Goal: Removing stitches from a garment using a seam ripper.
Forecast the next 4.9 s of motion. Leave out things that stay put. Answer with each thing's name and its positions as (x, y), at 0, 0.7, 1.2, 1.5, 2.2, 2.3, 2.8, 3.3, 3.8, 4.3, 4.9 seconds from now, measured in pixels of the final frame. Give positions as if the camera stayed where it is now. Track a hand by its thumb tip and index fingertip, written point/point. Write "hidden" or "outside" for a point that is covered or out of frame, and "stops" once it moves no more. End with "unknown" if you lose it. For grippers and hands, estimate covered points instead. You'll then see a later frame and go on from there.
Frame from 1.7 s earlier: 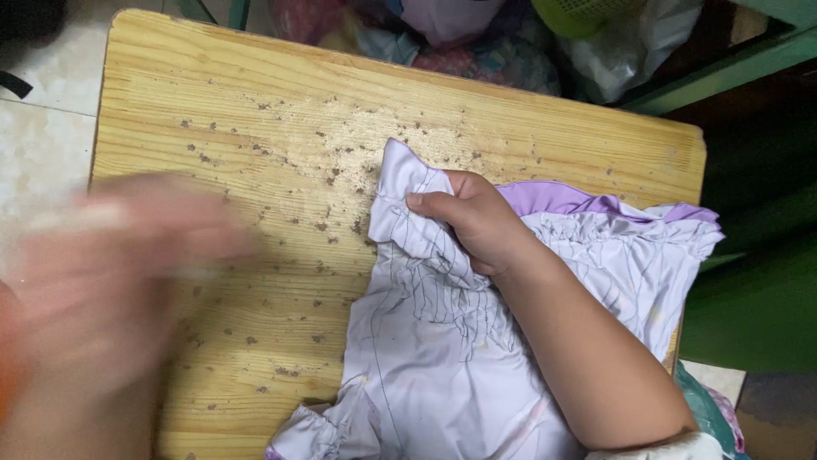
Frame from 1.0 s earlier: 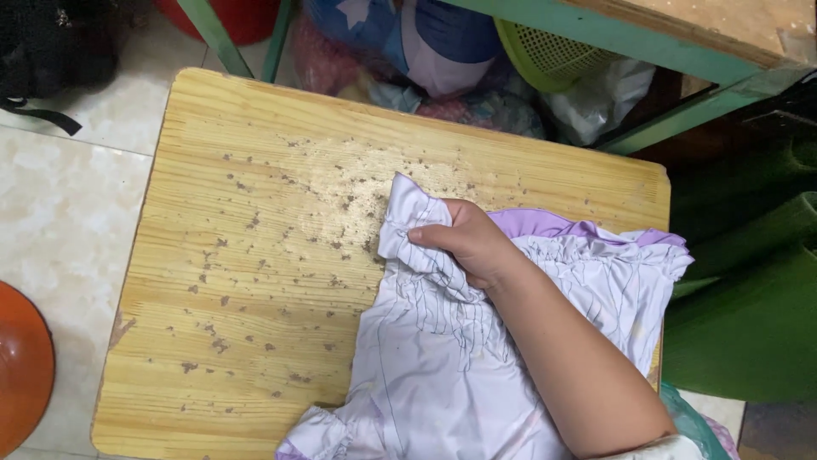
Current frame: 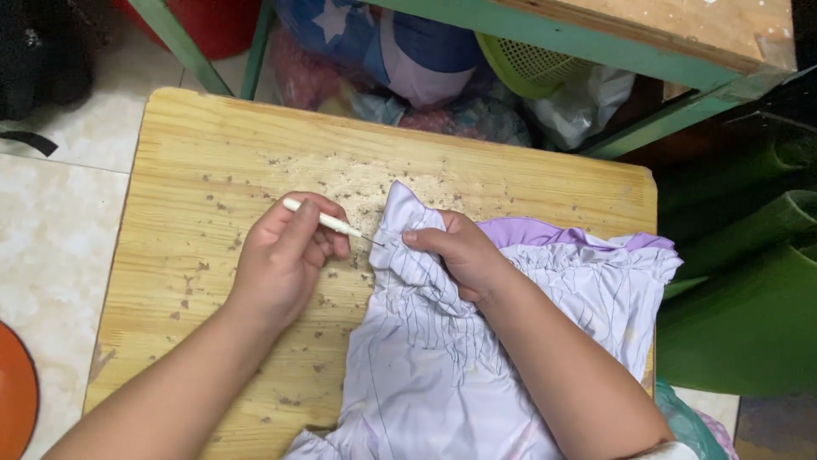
white seam ripper: (332, 222) (330, 234) (337, 232) (337, 229) (348, 233) (347, 232) (358, 269) (378, 268) (386, 278) (341, 244) (338, 248)
left hand: (310, 201)/(336, 210) (319, 228)/(338, 227) (324, 223)/(339, 222) (320, 217)/(336, 217) (333, 218)/(349, 223) (341, 221)/(352, 226) (366, 276)/(384, 265) (368, 278)/(389, 264) (381, 281)/(394, 276) (374, 247)/(376, 243) (361, 254)/(357, 224)
right hand: (408, 239)/(400, 227) (408, 242)/(402, 234) (413, 244)/(405, 236) (410, 242)/(402, 234) (403, 240)/(404, 237) (400, 240)/(405, 240) (399, 249)/(402, 248) (396, 254)/(399, 255) (395, 249)/(400, 251) (404, 241)/(397, 234) (405, 256)/(399, 236)

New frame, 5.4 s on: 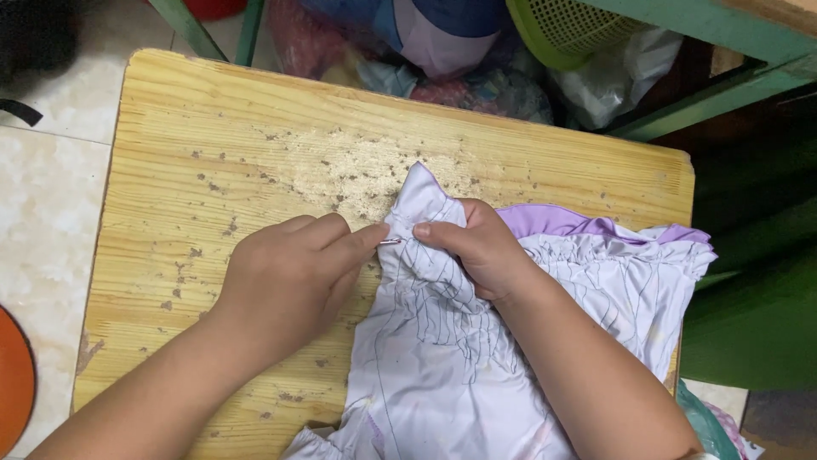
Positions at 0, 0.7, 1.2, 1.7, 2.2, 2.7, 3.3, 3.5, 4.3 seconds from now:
white seam ripper: (382, 243) (385, 248) (394, 267) (365, 240) (369, 243) (357, 241) (357, 249) (357, 247) (360, 241)
left hand: (353, 250)/(382, 235) (366, 254)/(384, 244) (380, 263)/(404, 254) (394, 257)/(399, 246) (392, 252)/(396, 259) (353, 252)/(372, 233) (369, 261)/(383, 240) (366, 258)/(382, 239) (389, 248)/(403, 239)
right hand: (415, 230)/(411, 226) (410, 233)/(413, 232) (406, 238)/(412, 239) (412, 235)/(406, 220) (418, 226)/(414, 212) (425, 221)/(423, 223) (426, 221)/(428, 226) (425, 221)/(427, 225) (418, 238)/(408, 225)

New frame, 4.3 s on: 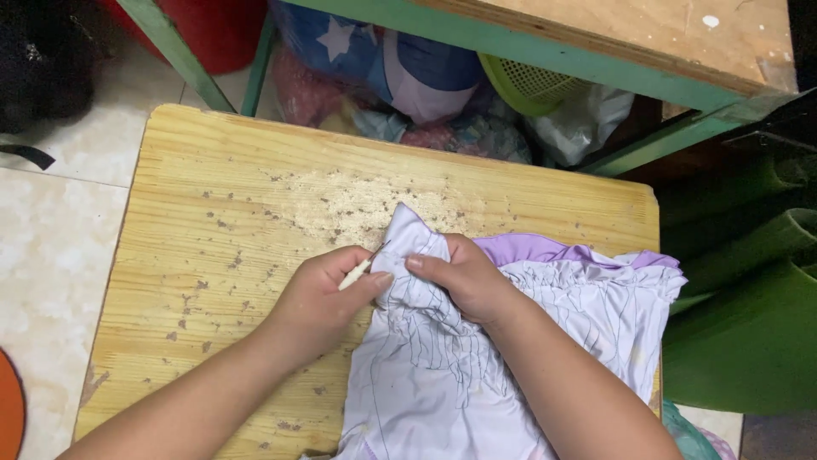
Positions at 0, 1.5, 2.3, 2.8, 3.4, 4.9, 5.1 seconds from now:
white seam ripper: (357, 271) (381, 276) (378, 272) (382, 274) (385, 276) (366, 273) (378, 274)
left hand: (385, 277)/(397, 268) (363, 281)/(382, 273) (363, 279)/(379, 271) (363, 282)/(382, 273) (370, 278)/(394, 268) (362, 275)/(383, 265) (365, 278)/(379, 271)
right hand: (411, 268)/(401, 256) (407, 270)/(407, 262) (406, 272)/(408, 265) (404, 272)/(405, 265) (400, 287)/(397, 261) (410, 272)/(406, 248) (408, 271)/(406, 253)

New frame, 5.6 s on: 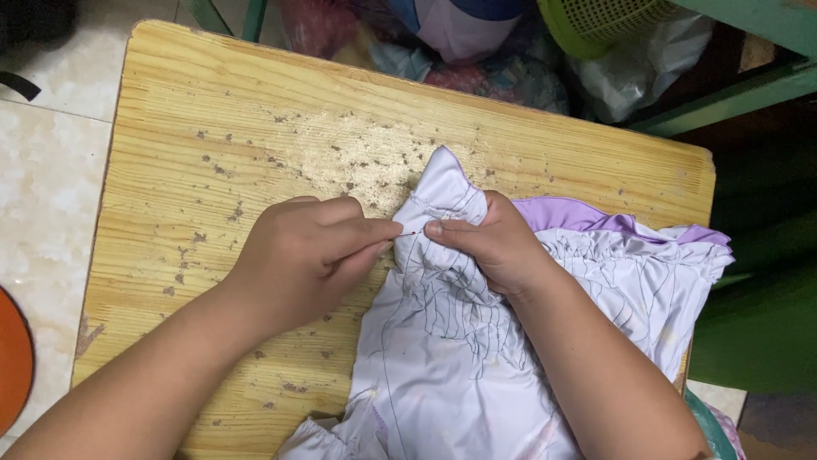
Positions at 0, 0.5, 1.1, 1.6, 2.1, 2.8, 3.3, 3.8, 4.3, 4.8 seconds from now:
white seam ripper: (398, 236) (413, 262) (393, 244) (379, 232) (368, 230) (397, 236) (372, 245) (398, 232) (403, 232) (404, 238)
left hand: (380, 240)/(397, 234) (394, 269)/(414, 258) (412, 272)/(429, 261) (399, 254)/(411, 244) (385, 238)/(399, 220) (372, 240)/(394, 232) (391, 250)/(409, 238) (372, 236)/(393, 227) (374, 238)/(398, 234) (378, 242)/(399, 236)
right hand: (424, 233)/(422, 213) (424, 235)/(424, 230) (419, 238)/(423, 233) (433, 220)/(425, 203) (430, 234)/(425, 207) (427, 230)/(424, 219) (417, 250)/(415, 230) (421, 244)/(420, 228) (429, 237)/(424, 219) (430, 233)/(428, 218)

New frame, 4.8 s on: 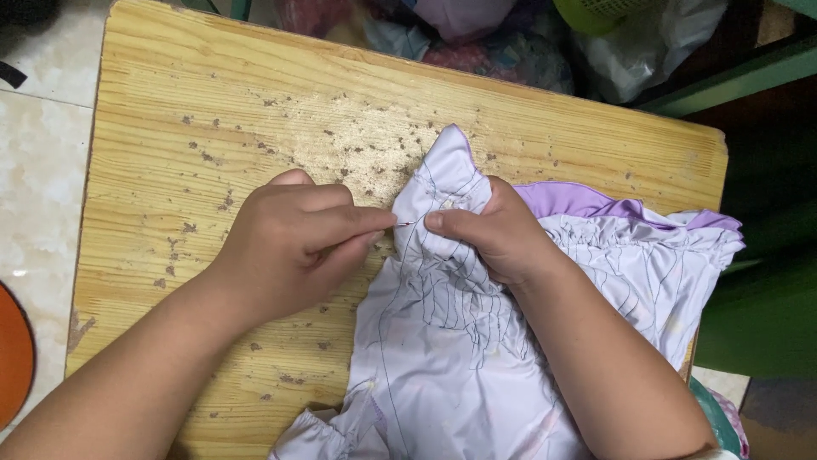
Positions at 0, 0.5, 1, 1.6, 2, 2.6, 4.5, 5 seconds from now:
white seam ripper: (400, 226) (401, 236) (385, 227) (368, 217) (354, 212) (401, 222) hidden (354, 223)
left hand: (372, 231)/(394, 225) (383, 244)/(402, 234) (396, 258)/(411, 242) (398, 226)/(392, 239) (382, 224)/(389, 207) (373, 235)/(394, 224) unknown
right hand: (428, 221)/(426, 205) (424, 223)/(421, 206) (420, 225)/(419, 213) (422, 243)/(416, 215) (421, 225)/(417, 205) (421, 228)/(422, 208) (419, 221)/(424, 212) (419, 220)/(418, 203)

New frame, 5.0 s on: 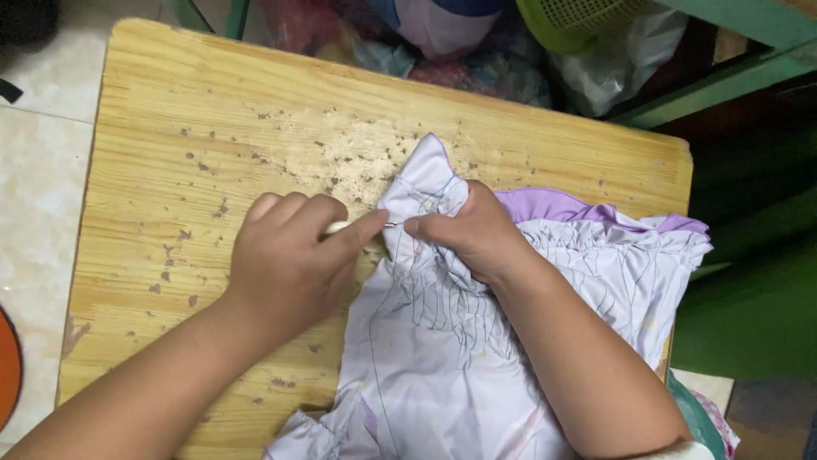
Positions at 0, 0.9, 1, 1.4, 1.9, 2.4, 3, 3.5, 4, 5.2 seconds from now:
white seam ripper: (345, 226) (341, 223) (339, 222) (340, 222) (398, 247) (369, 239) (337, 229) (338, 228) hidden (349, 240)
left hand: (336, 234)/(382, 217) (351, 223)/(382, 216) (351, 223)/(383, 216) (355, 225)/(386, 218) (371, 249)/(393, 239) (363, 260)/(396, 264) (347, 231)/(379, 225) (347, 234)/(382, 224) (377, 258)/(372, 291) (373, 243)/(397, 241)

